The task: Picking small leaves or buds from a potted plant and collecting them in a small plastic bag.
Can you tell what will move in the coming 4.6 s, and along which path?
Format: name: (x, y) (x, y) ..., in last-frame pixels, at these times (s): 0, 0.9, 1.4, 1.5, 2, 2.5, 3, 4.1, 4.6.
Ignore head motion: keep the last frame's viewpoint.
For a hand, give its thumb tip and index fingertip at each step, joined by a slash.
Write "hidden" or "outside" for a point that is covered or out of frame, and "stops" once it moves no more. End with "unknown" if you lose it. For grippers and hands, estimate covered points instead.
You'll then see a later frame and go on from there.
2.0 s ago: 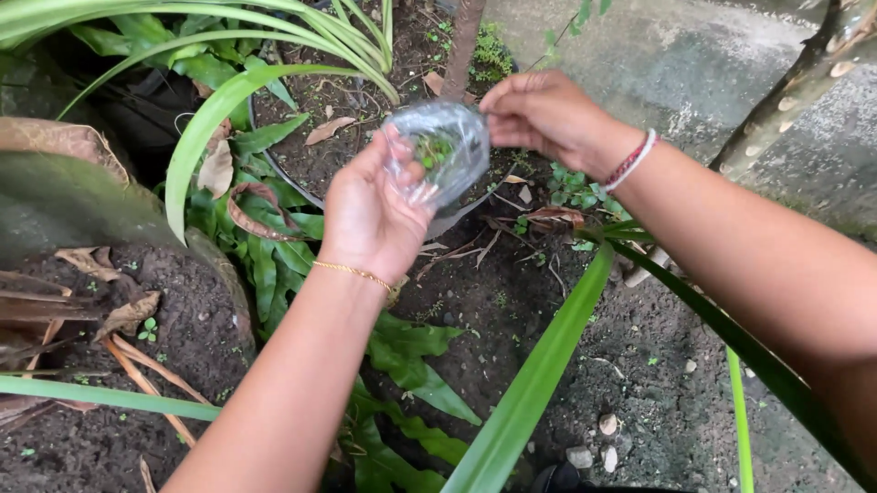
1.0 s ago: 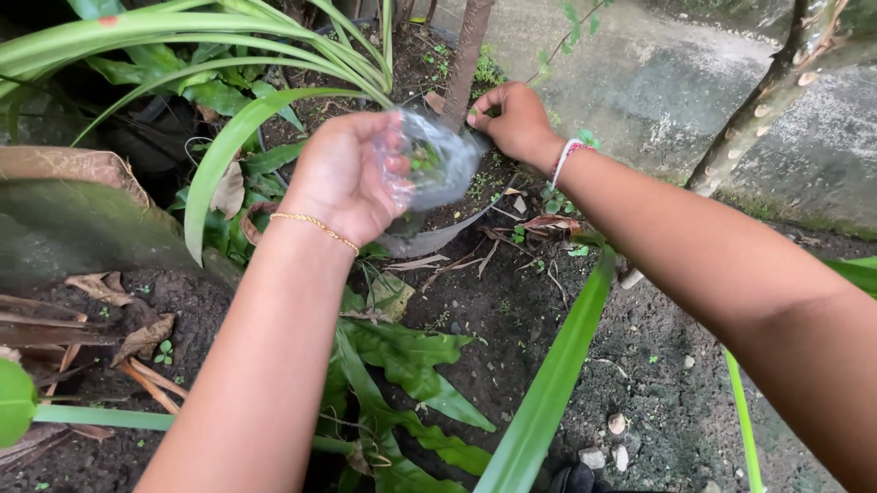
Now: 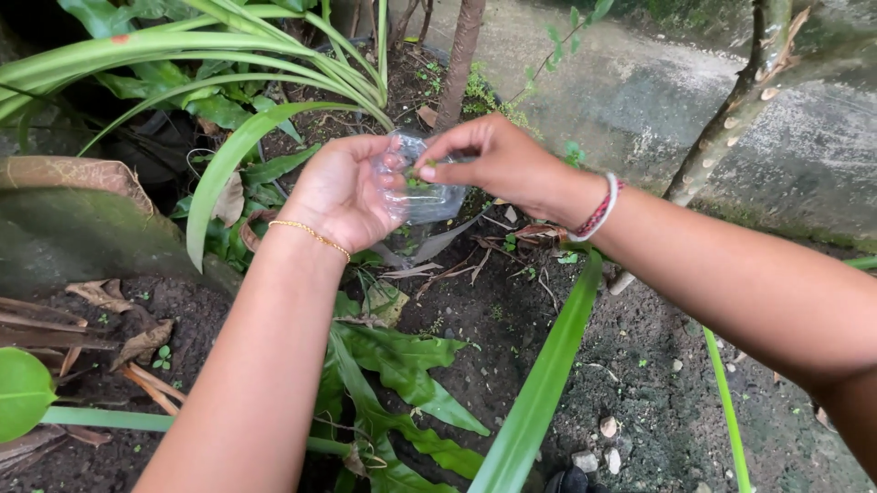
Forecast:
small clear plastic bag: (422, 182) (408, 182) (387, 185) (385, 190) (380, 176) (386, 177) (388, 180) (385, 172) (384, 171)
left hand: (396, 145)/(405, 145) (389, 142)/(397, 139) (372, 148)/(375, 144) (372, 153)/(372, 152) (353, 145)/(352, 142) (358, 145)/(361, 142) (356, 154)/(367, 147) (356, 143)/(354, 137) (351, 142)/(351, 133)
right hand: (420, 179)/(415, 174) (413, 177)/(423, 169) (407, 184)/(394, 195) (404, 202)/(397, 212) (466, 133)/(461, 139) (451, 166)/(451, 152) (450, 162)/(450, 154) (414, 138)/(416, 131) (378, 136)/(386, 135)

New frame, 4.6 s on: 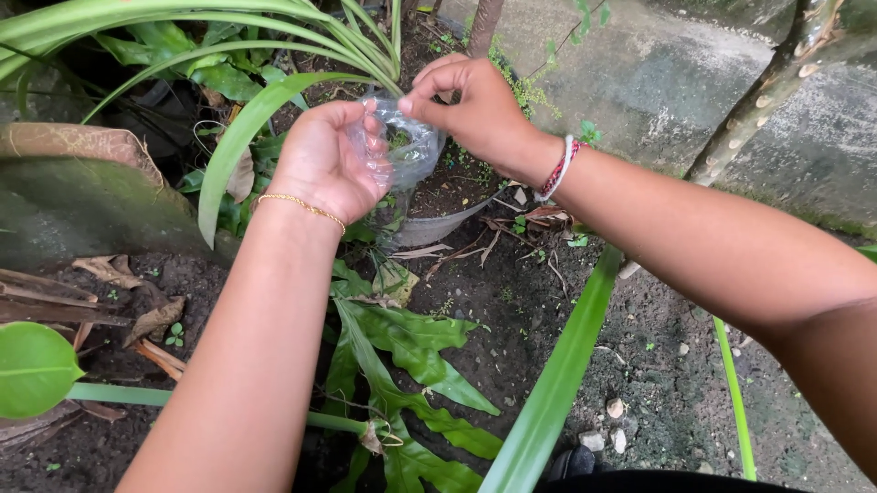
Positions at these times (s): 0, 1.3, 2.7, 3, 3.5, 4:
small clear plastic bag: (401, 145) (384, 140) stops
left hand: (368, 113)/(369, 104) (351, 109)/(349, 103) (349, 108)/(351, 102) (346, 110)/(349, 104) stops
right hand: (397, 107)/(406, 106) (459, 166)/(454, 156) (383, 102)/(389, 87) (379, 120)/(382, 112) (433, 93)/(450, 98) (443, 168)/(445, 150)

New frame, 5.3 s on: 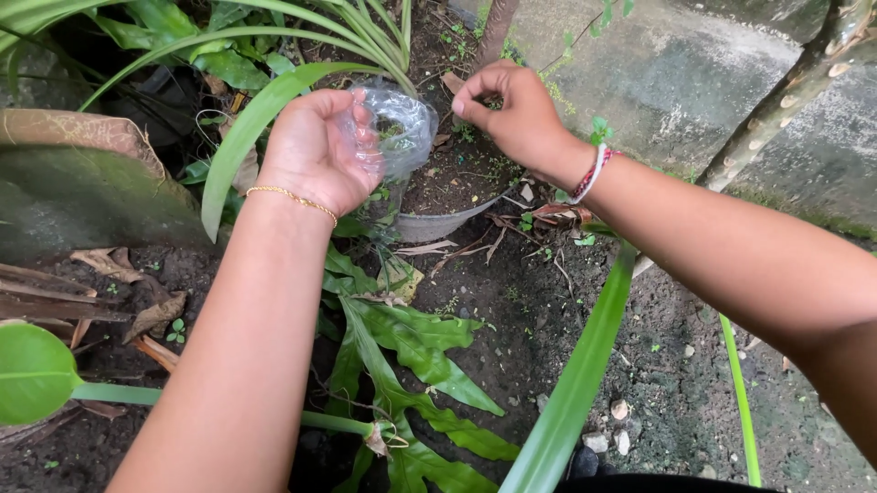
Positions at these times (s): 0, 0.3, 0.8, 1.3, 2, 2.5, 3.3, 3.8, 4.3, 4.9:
right hand: (451, 108)/(455, 109) (434, 87)/(437, 88) (396, 119)/(394, 116) (427, 88)/(443, 94) (463, 149)/(476, 135) (465, 142)/(469, 139) (430, 100)/(434, 100) (384, 102)/(389, 95) (471, 85)/(468, 86) (472, 147)/(443, 130)

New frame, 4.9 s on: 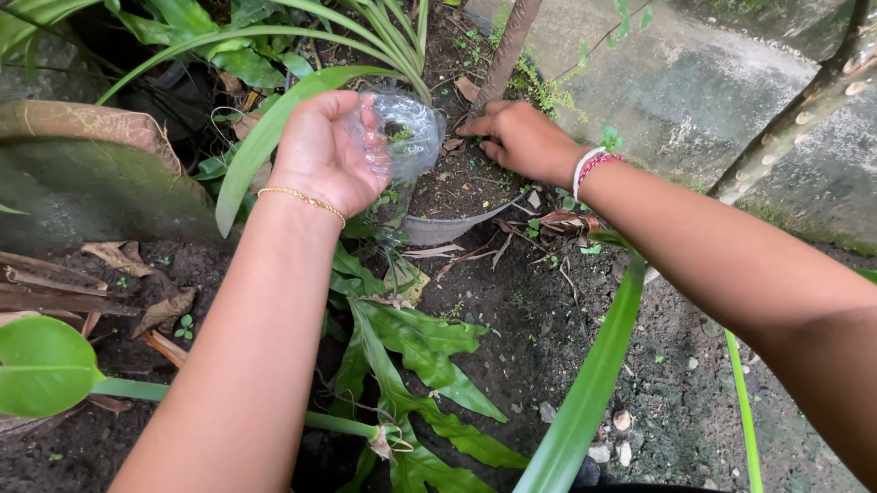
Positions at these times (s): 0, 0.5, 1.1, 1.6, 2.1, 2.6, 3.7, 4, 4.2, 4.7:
right hand: (486, 151)/(457, 134) (480, 142)/(474, 137) (473, 143)/(485, 149) (480, 140)/(482, 150) (472, 109)/(476, 114) (409, 116)/(393, 110) (503, 133)/(510, 128) (474, 143)/(492, 136) (478, 139)/(492, 135) (488, 135)/(492, 136)

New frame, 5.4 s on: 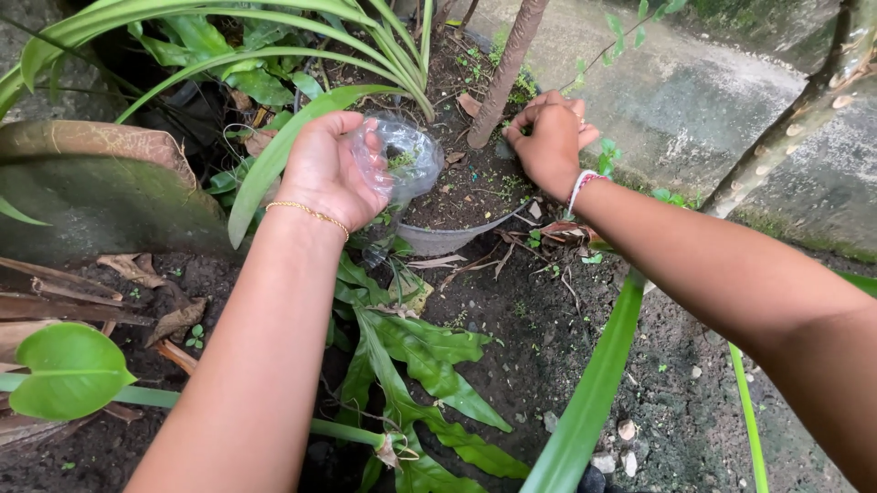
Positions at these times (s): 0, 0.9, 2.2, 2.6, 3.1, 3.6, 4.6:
small clear plastic bag: (400, 159) (398, 152) (443, 149) (466, 143) (460, 146) (459, 149) (469, 146)
feathery light green sprig: hidden hidden hidden (550, 116) (550, 116) (548, 108) (601, 64)
left hand: (361, 122)/(369, 125) (375, 120)/(371, 127) (423, 129)/(425, 114) (439, 126)/(433, 110) (433, 124)/(434, 114) (433, 129)/(433, 117) (448, 120)/(441, 111)
right hand: (512, 134)/(514, 135) (391, 143)/(386, 139) (458, 171)/(444, 162) (590, 99)/(584, 93) (557, 126)/(564, 98) (544, 109)/(545, 109) (573, 93)/(571, 96)

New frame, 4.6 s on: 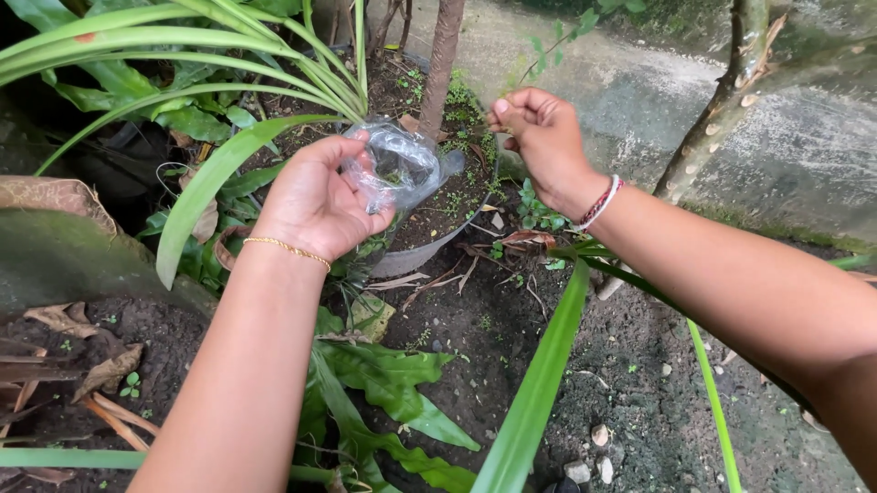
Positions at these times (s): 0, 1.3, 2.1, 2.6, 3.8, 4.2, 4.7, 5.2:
small clear plastic bag: (392, 168) (400, 172) (386, 169) (392, 169) (383, 166) (383, 167) (397, 186) (391, 162)
feathery light green sprig: (513, 79) (405, 170) hidden hidden hidden hidden hidden hidden
small green leaf sprig: hidden hidden hidden (487, 159) (436, 114) hidden hidden hidden
left hand: (366, 145)/(360, 136) (385, 142)/(393, 132) (364, 131)/(365, 133) (370, 133)/(372, 133) (365, 133)/(363, 134) (365, 136)/(361, 136) (388, 159)/(399, 157) (367, 137)/(370, 136)
right hand: (496, 109)/(493, 111) (401, 183)/(412, 134) (475, 151)/(481, 124) (484, 169)/(489, 152) (427, 130)/(426, 119) (394, 176)/(386, 188) (412, 191)/(422, 183) (422, 126)/(422, 108)

